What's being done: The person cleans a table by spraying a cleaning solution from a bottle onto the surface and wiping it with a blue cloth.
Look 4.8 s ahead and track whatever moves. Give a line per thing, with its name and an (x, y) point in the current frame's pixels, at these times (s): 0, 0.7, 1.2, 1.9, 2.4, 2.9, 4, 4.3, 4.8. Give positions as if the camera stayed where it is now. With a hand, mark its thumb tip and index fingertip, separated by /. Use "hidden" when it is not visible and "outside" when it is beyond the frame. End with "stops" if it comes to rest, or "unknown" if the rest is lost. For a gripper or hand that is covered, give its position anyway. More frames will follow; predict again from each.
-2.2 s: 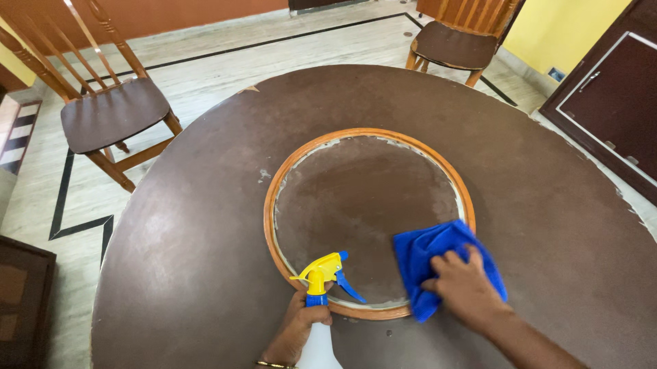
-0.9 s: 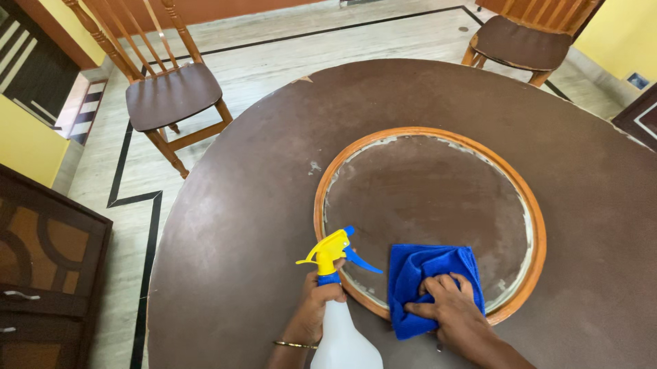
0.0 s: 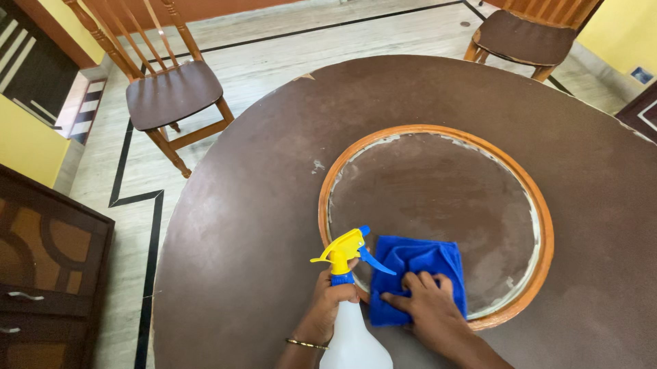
white spray bottle with yellow and blue nozzle: (346, 298) (355, 303) (367, 303) (368, 305) (372, 310) (378, 311) (384, 309) (386, 307) (391, 307)
blue cloth: (416, 280) (488, 300) (482, 303) (512, 288) (504, 296) (473, 310) (523, 277) (521, 283) (479, 303)
left hand: (352, 295)/(361, 263) (363, 296)/(370, 264) (377, 296)/(377, 262) (378, 297)/(381, 267) (381, 301)/(381, 267) (387, 302)/(386, 271) (394, 301)/(393, 272) (396, 300)/(395, 272) (402, 300)/(403, 270)
right hand: (407, 328)/(381, 294) (469, 358)/(448, 311) (446, 343)/(444, 313) (510, 343)/(482, 311) (483, 344)/(469, 315) (438, 346)/(433, 312) (530, 340)/(497, 303) (512, 342)/(491, 307) (444, 342)/(437, 309)

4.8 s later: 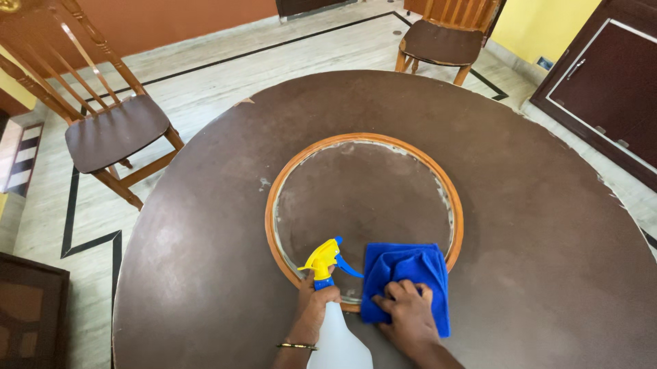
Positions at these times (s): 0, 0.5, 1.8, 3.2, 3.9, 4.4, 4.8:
blue cloth: (406, 285) (398, 289) (421, 285) (450, 250) (406, 293) (424, 279) (456, 238)
right hand: (381, 326)/(372, 297) (375, 330)/(365, 299) (396, 325)/(388, 295) (449, 297)/(429, 269) (374, 329)/(369, 299) (412, 322)/(395, 293) (467, 277)/(441, 260)

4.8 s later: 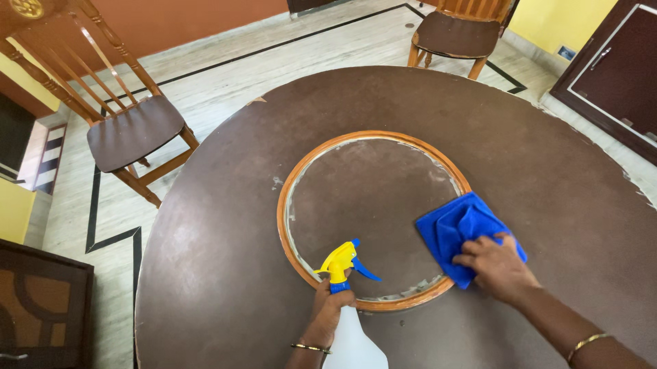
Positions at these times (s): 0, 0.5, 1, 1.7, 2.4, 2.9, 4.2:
white spray bottle with yellow and blue nozzle: (344, 305) (341, 307) (345, 310) (340, 311) (342, 309) (335, 308) (343, 347)
blue cloth: (468, 238) (474, 242) (439, 288) (431, 287) (473, 221) (479, 219) (469, 357)
left hand: (351, 298)/(353, 274) (348, 300)/(348, 273) (352, 303)/(355, 278) (346, 303)/(350, 277) (350, 300)/(351, 275) (340, 304)/(343, 280) (356, 349)/(362, 333)
right hand: (479, 277)/(452, 260) (472, 286)/(453, 261) (411, 328)/(404, 296) (410, 332)/(399, 299) (484, 262)/(461, 240) (460, 248)/(458, 215) outside

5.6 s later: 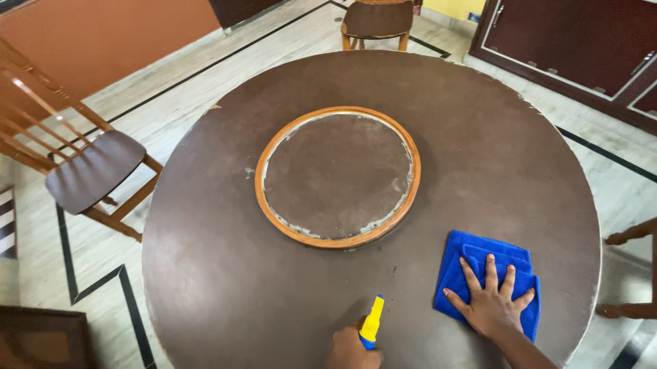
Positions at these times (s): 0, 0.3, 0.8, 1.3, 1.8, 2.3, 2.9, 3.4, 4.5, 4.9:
white spray bottle with yellow and blue nozzle: (366, 346) outside outside outside outside outside outside outside outside outside
blue cloth: (488, 284) (487, 283) (483, 282) (423, 282) (383, 280) (352, 288) (425, 269) (425, 287) (432, 331) (474, 337)
left hand: (372, 349)/(368, 319) outside/(369, 350) outside outside/(352, 364) outside/(319, 351) (315, 368)/(313, 348) outside/(315, 356) outside/(309, 357) outside outside
right hand: (445, 295)/(463, 261) (444, 294)/(462, 259) (441, 295)/(456, 260) (386, 298)/(397, 263) (344, 300)/(357, 266) (326, 320)/(326, 281) (396, 288)/(404, 252) (389, 303)/(401, 268) (400, 357)/(408, 313) (431, 350)/(450, 310)

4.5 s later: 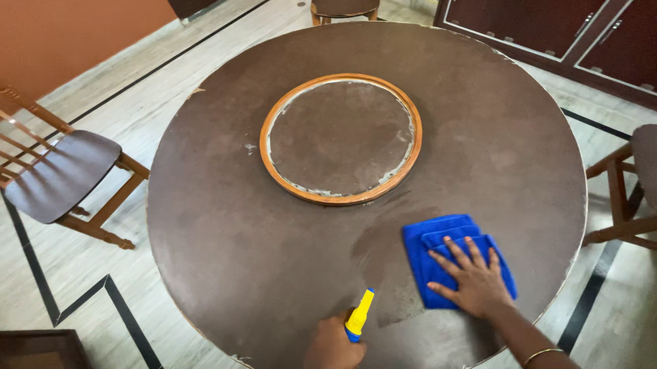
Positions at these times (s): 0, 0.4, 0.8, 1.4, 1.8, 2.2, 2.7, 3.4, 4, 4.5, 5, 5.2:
white spray bottle with yellow and blue nozzle: (352, 338) (355, 345) (357, 352) (370, 368) outside outside outside outside outside outside outside (277, 364)
blue cloth: (457, 260) (492, 259) (460, 281) (426, 317) (465, 304) (513, 286) (499, 321) (402, 363) (410, 349) (443, 335) (430, 332) (395, 322)
left hand: (359, 343)/(357, 317) (361, 349)/(361, 322) (366, 357)/(365, 332) outside/(371, 342) outside/(371, 353) outside outside outside outside outside outside/(298, 343) outside/(287, 330)
right hand: (432, 288)/(432, 251) (457, 278)/(467, 242) (427, 310)/(428, 269) (404, 356)/(393, 313) (447, 338)/(434, 297) (486, 314)/(482, 275) (467, 357)/(464, 311) outside/(364, 360) outside/(379, 338) (405, 337)/(422, 307) (392, 341)/(404, 308) (360, 335)/(365, 300)

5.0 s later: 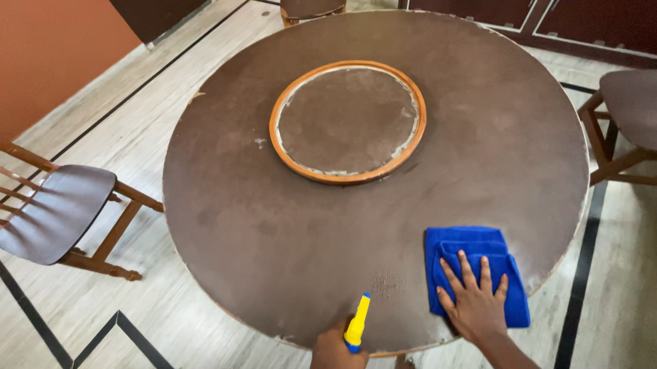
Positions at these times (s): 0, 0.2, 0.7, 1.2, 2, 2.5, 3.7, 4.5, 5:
white spray bottle with yellow and blue nozzle: (351, 347) (338, 339) (317, 336) (317, 331) (311, 319) (287, 307) hidden hidden hidden
blue cloth: (474, 275) (443, 271) (367, 264) (406, 220) (442, 187) (430, 186) (403, 213) (398, 220) (347, 237)
left hand: (358, 349)/(353, 315) (344, 342)/(338, 307) (328, 340)/(313, 306) (325, 333)/(315, 302) (320, 326)/(309, 297) (305, 318)/(299, 289) unknown
right hand: (440, 292)/(444, 261) (412, 292)/(410, 258) (346, 295)/(336, 266) (385, 240)/(380, 216) (412, 176)/(436, 162) (396, 189)/(414, 168) (372, 218)/(390, 194) (363, 223)/(383, 200) (321, 253)/(329, 222)

